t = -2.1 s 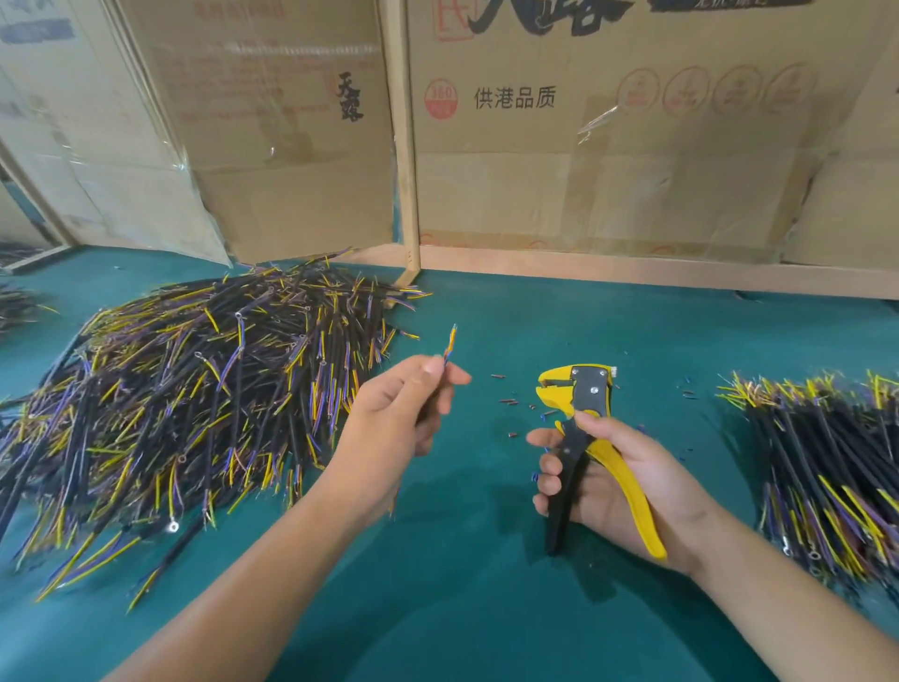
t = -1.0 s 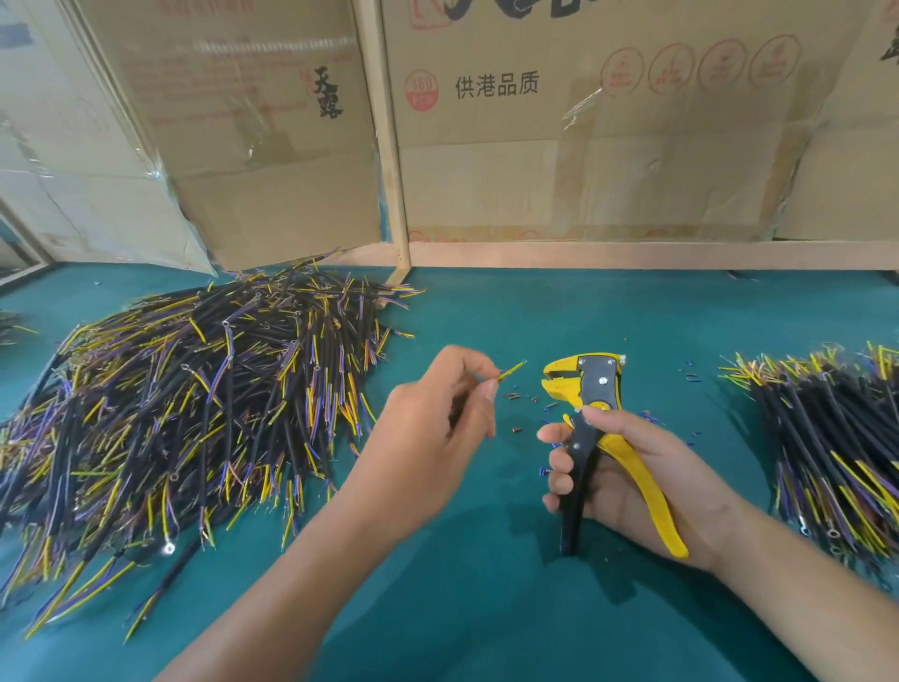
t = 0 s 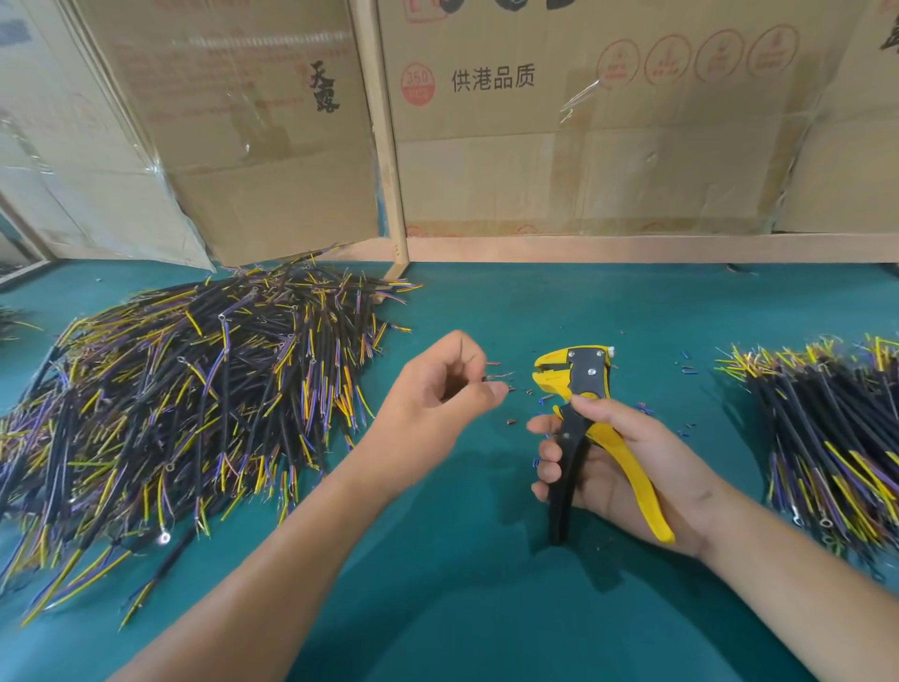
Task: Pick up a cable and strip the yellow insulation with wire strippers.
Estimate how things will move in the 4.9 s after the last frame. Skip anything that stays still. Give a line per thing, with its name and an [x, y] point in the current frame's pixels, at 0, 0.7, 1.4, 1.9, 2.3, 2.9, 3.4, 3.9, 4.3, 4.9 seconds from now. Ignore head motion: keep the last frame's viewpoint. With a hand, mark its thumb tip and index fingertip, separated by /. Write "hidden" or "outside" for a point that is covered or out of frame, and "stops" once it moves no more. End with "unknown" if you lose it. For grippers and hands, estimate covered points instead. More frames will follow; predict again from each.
yellow and black wire stripper: [587, 419] [588, 419] [588, 428] [588, 434] [581, 438] [583, 441] [587, 444] [593, 435] stops
black cable with yellow and purple wires: [461, 382] [466, 384] [460, 377] [468, 379] [477, 388] [481, 389] [477, 401] [474, 390] [475, 382] [466, 385]
left hand: [501, 386]/[473, 390] [488, 385]/[491, 372] [472, 380]/[482, 373] [483, 385]/[488, 373] [494, 389]/[497, 377] [498, 396]/[495, 371] [501, 406]/[507, 361] [500, 391]/[500, 372] [503, 379]/[505, 377] [494, 370]/[511, 379]
right hand: [560, 400]/[522, 433] [562, 400]/[523, 432] [561, 435]/[526, 459] [560, 454]/[523, 471] [553, 458]/[518, 473] [552, 461]/[523, 477] [550, 446]/[532, 491] [556, 428]/[536, 476] [558, 422]/[537, 467] [562, 429]/[534, 476]

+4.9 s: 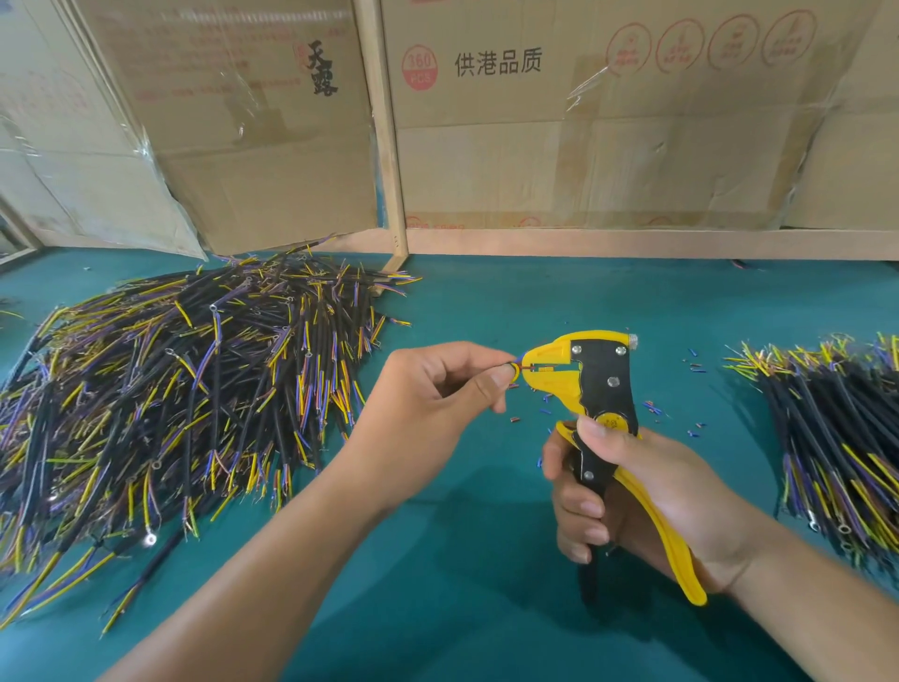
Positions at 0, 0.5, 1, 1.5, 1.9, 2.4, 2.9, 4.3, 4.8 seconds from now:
left hand: [501, 366]/[519, 375] [498, 365]/[526, 367] [495, 358]/[520, 357] [498, 364]/[523, 362] [499, 363]/[526, 351] [498, 361]/[526, 349] [501, 365]/[529, 357] [500, 374]/[501, 382] [499, 376]/[500, 385]
right hand: [576, 429]/[543, 478] [584, 438]/[544, 486] [587, 427]/[546, 473] [578, 430]/[544, 481] [581, 430]/[562, 489] [597, 408]/[577, 472] [580, 430]/[548, 489] [595, 409]/[591, 483] [599, 404]/[582, 478]

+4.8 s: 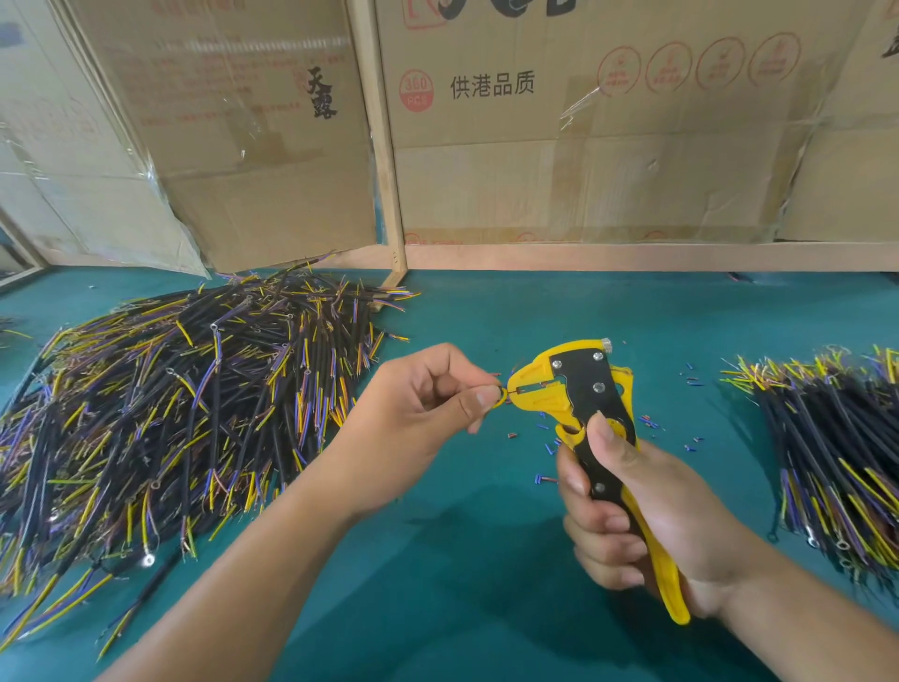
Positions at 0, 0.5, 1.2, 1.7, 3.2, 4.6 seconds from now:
yellow and black wire stripper: [611, 440] [608, 434] [604, 467] [602, 480] stops
black cable with yellow and purple wires: [468, 402] [426, 400] [429, 437] [432, 448] [465, 412] [470, 420]
left hand: [494, 394]/[495, 403] [458, 382]/[458, 386] [477, 406]/[480, 406] [487, 416]/[490, 418] [496, 422]/[486, 407] [500, 441]/[496, 411]
right hand: [590, 424]/[577, 496] [577, 454]/[549, 442] [567, 498]/[547, 501] [561, 502]/[551, 524] [559, 483]/[562, 523] [570, 476]/[564, 534]

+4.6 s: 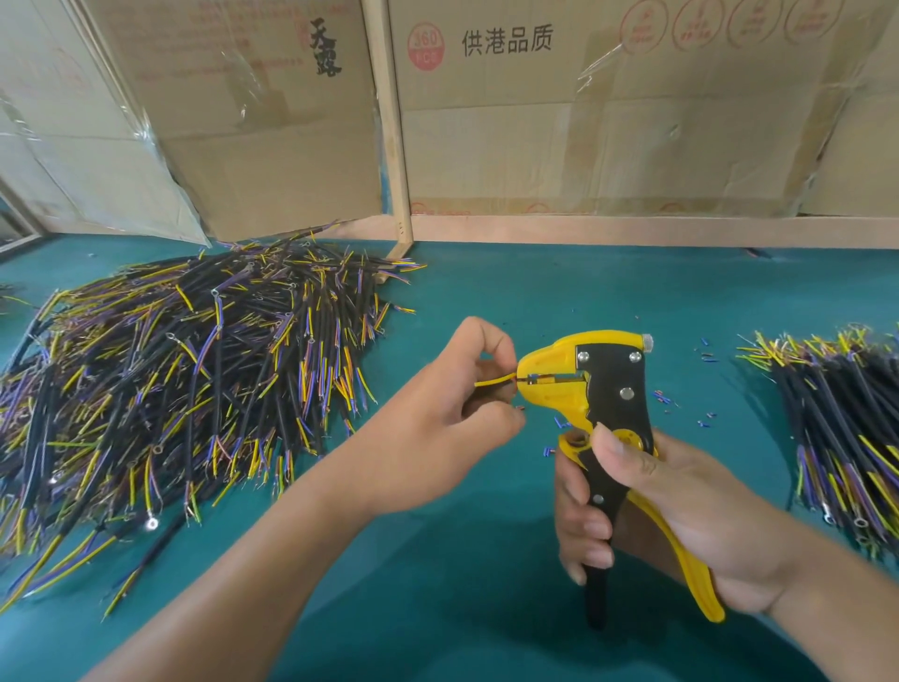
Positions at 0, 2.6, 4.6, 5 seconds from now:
yellow and black wire stripper: [624, 451] [619, 432] [645, 433] [654, 428]
black cable with yellow and purple wires: [480, 388] [432, 340] [720, 316] hidden
left hand: [512, 409]/[508, 379] [452, 333]/[453, 376] [734, 282]/[746, 320] [828, 286]/[775, 318]
right hand: [588, 444]/[577, 504] [592, 412]/[555, 445] [601, 401]/[587, 425] [607, 395]/[586, 418]

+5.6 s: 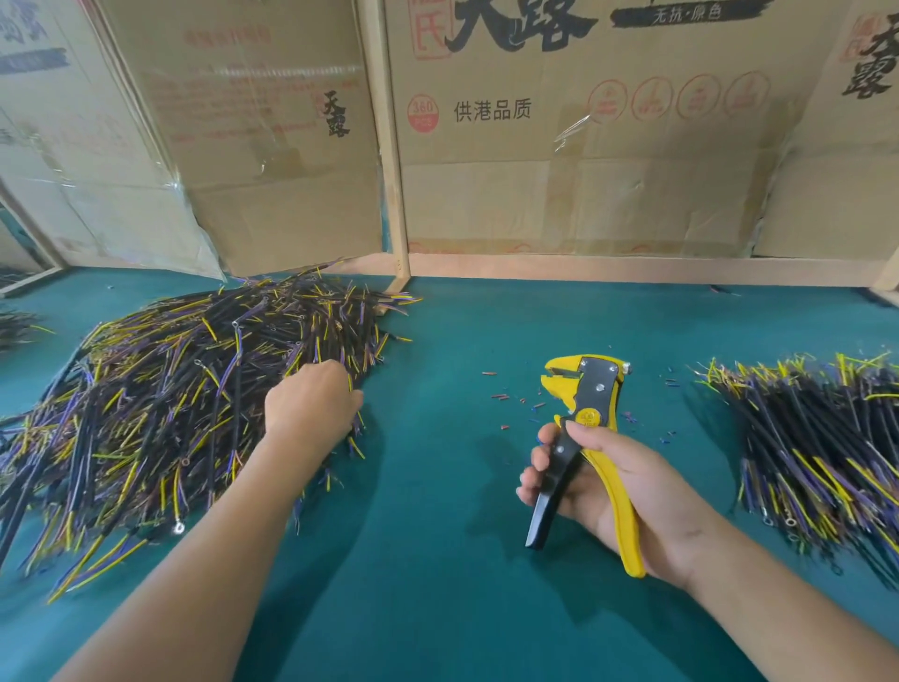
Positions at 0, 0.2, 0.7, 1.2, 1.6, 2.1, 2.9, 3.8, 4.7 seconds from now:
yellow and black wire stripper: [587, 433] [588, 432] [588, 433] [603, 427] [628, 417] [619, 420] [615, 421] [566, 455] [602, 439]
black cable with yellow and purple wires: hidden hidden [388, 358] [477, 456] [474, 449] [465, 383] [469, 402] [460, 394] [480, 423]
left hand: [351, 388]/[329, 402] [343, 391]/[321, 412] [398, 350]/[395, 376] [444, 417]/[424, 440] [480, 447]/[490, 414] [475, 390]/[469, 395] [481, 394]/[452, 422] [455, 360]/[457, 390] [475, 388]/[472, 388]
right hand: [555, 427]/[532, 443] [555, 427]/[533, 441] [558, 424]/[534, 444] [573, 414]/[552, 427] [592, 399]/[574, 411] [587, 404]/[565, 416] [581, 406]/[560, 418] [528, 467]/[511, 478] [547, 442]/[541, 445]

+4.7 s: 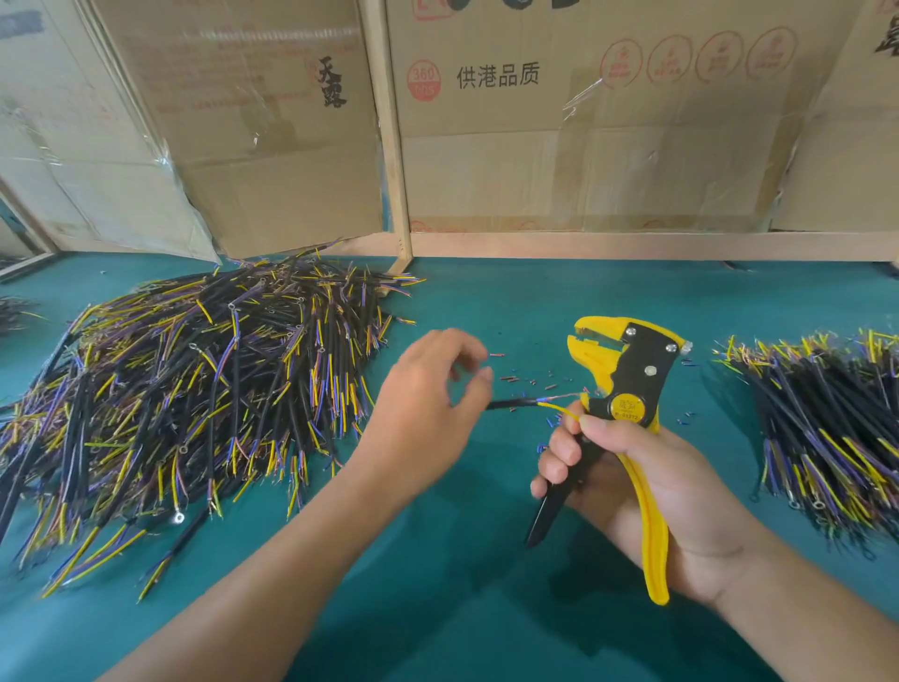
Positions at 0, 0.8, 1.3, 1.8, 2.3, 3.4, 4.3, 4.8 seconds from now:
yellow and black wire stripper: [627, 420] [615, 422] [621, 418] [627, 418] [629, 414] [607, 440] [587, 459] [597, 454]
black cable with yellow and purple wires: [494, 405] [517, 407] [517, 409] [522, 425] [509, 417] [465, 381] [491, 389] [496, 387]
left hand: [486, 369]/[483, 369] [560, 391]/[563, 406] [545, 403]/[539, 403] [549, 427]/[546, 433] [556, 414]/[561, 441] [486, 381]/[503, 383] [489, 376]/[515, 368] [487, 347]/[522, 376]
right hand: [568, 424]/[560, 427] [558, 419]/[550, 430] [551, 423]/[552, 428] [570, 424]/[564, 430] [578, 416]/[564, 422] [564, 460]/[547, 477] [546, 481]/[534, 501] [562, 442]/[553, 503]

